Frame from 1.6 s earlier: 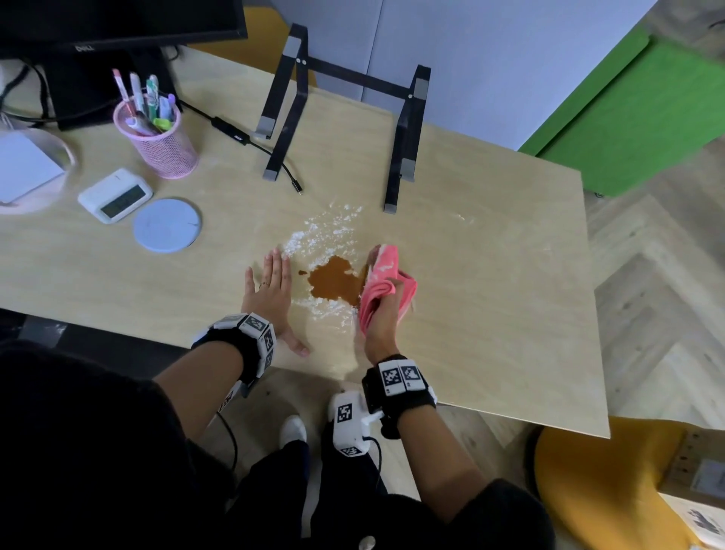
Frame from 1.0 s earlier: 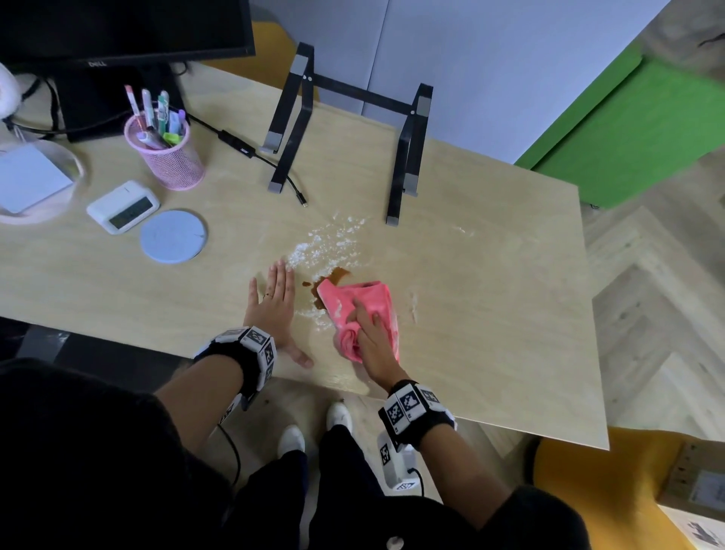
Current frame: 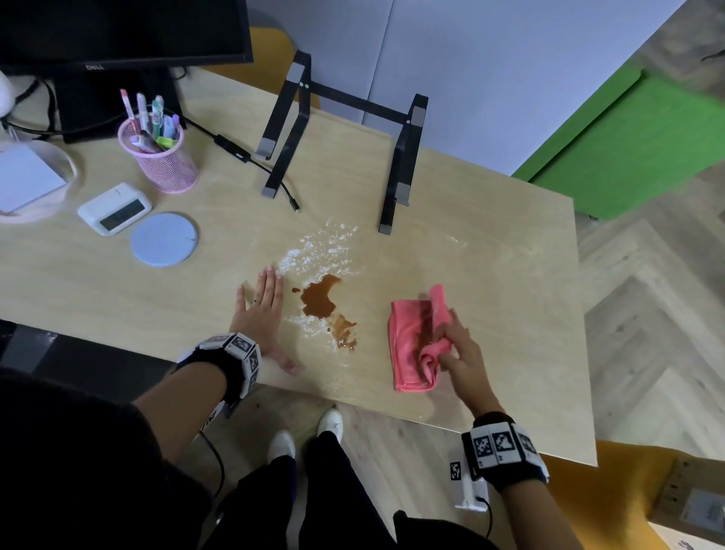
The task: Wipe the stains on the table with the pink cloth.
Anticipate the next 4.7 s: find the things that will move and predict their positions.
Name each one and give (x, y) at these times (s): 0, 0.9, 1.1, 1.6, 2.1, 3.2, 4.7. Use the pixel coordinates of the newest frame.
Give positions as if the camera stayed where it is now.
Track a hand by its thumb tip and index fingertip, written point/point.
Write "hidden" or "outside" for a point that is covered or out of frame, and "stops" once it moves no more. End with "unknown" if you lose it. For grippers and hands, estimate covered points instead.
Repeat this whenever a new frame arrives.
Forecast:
pink cloth: (417, 340) (411, 329) (413, 330) (394, 347) (376, 346) (376, 326) (354, 268)
left hand: (307, 374)/(275, 272) (295, 365)/(262, 264) (274, 354)/(239, 253) (252, 355)/(238, 250) (252, 352)/(239, 251) (256, 353)/(239, 251) (257, 326)/(242, 250)
right hand: (435, 353)/(429, 348) (394, 340)/(415, 305) (394, 344)/(415, 309) (376, 347)/(404, 326) (353, 348)/(389, 327) (369, 335)/(379, 304) (340, 266)/(366, 252)

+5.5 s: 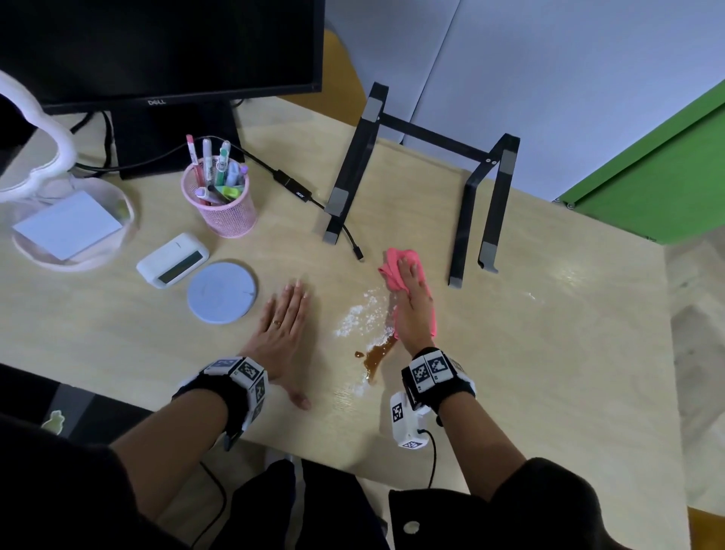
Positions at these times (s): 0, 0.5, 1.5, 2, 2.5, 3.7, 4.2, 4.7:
pink cloth: (408, 286) (379, 308) (359, 312) (360, 343) (364, 361) (353, 374) (357, 421) (389, 402)
left hand: (319, 406)/(305, 293) (319, 407)/(309, 292) (323, 414)/(307, 294) (320, 414)/(306, 295) (314, 414)/(308, 294) (291, 406)/(306, 296) stops
right hand: (396, 281)/(398, 255) (377, 319)/(364, 294) (356, 322)/(342, 298) (369, 340)/(351, 342) (371, 375)/(357, 350) (364, 389)/(347, 360) (354, 432)/(338, 422) (402, 386)/(383, 378)

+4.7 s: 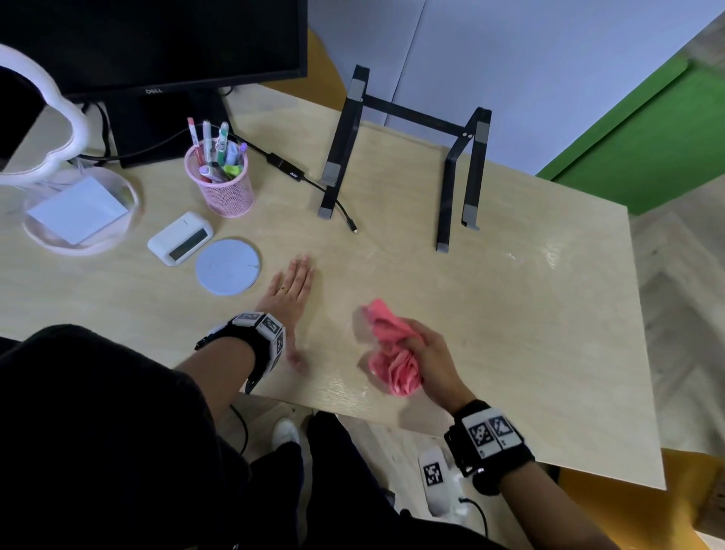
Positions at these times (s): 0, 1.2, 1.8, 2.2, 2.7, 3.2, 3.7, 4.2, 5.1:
pink cloth: (392, 349) (400, 360) (372, 299) (359, 301) (349, 341) (367, 347) (375, 385) (430, 394) (383, 260)
left hand: (306, 366)/(307, 265) (306, 370)/(308, 265) (308, 370)/(307, 265) (310, 372)/(309, 265) (308, 371)/(308, 265) (312, 386)/(298, 282) (313, 385)/(302, 284) (315, 386)/(293, 282) (306, 359)/(274, 266)
right hand: (402, 335)/(385, 329) (390, 388)/(397, 353) (380, 305)/(375, 279) (342, 322)/(344, 290) (339, 359)/(331, 336) (373, 349)/(359, 335) (380, 396)/(357, 386) (433, 415)/(417, 407) (378, 263)/(379, 246)

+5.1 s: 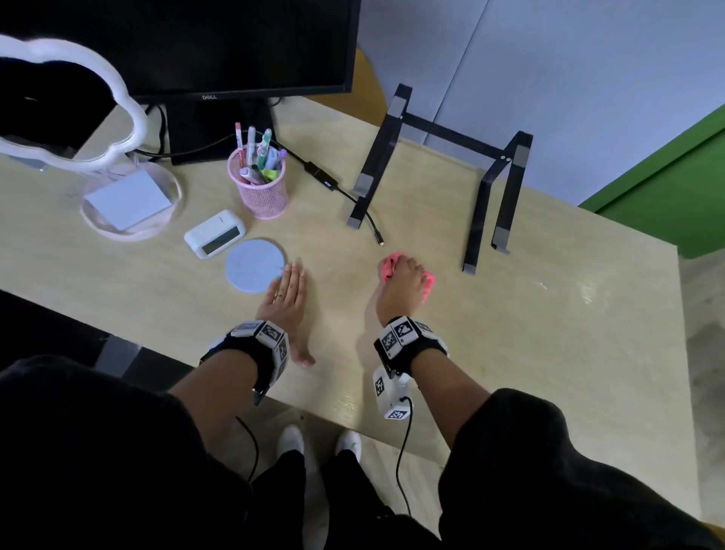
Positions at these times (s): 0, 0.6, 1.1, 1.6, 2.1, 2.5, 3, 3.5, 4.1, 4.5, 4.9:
pink cloth: (407, 276) (338, 288) (409, 369) (501, 372) (526, 414) (616, 330) (599, 301) (553, 288) (598, 272) (561, 292) (567, 341)
left hand: (318, 366)/(298, 269) (319, 365)/(300, 269) (357, 380)/(350, 272) (448, 406)/(449, 303) (485, 407)/(467, 300) (514, 372)/(510, 279) (502, 358)/(507, 272) (512, 361)/(511, 267) (505, 359)/(513, 269) (507, 356)/(510, 266) (511, 361)/(515, 268)
right hand: (401, 277)/(404, 260) (326, 301)/(316, 283) (399, 384)/(390, 381) (489, 384)/(478, 373) (512, 426)/(506, 420) (623, 334)/(611, 317) (591, 308)/(585, 290) (545, 299)/(535, 278) (609, 284)/(594, 275) (551, 301)/(543, 284) (562, 353)/(549, 338)

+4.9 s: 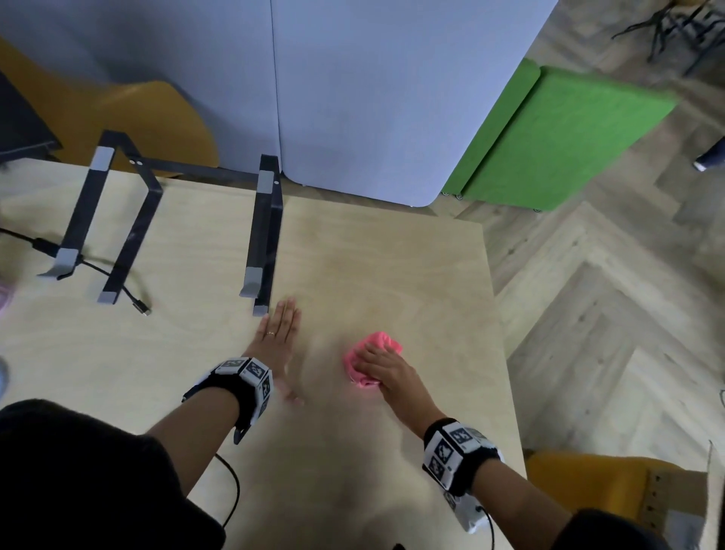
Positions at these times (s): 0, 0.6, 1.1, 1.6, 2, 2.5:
pink cloth: (372, 359) (402, 350) (374, 416) (423, 526) (498, 496) (484, 496)
left hand: (310, 405)/(298, 300) (317, 406)/(296, 309) (369, 418)/(358, 405) (409, 548)/(410, 496) (483, 515)/(492, 466) (458, 511)/(466, 460)
right hand: (369, 375)/(353, 363) (412, 355)/(404, 333) (367, 414)/(376, 385) (426, 520)/(447, 488) (505, 488)/(521, 488) (490, 493)/(510, 489)

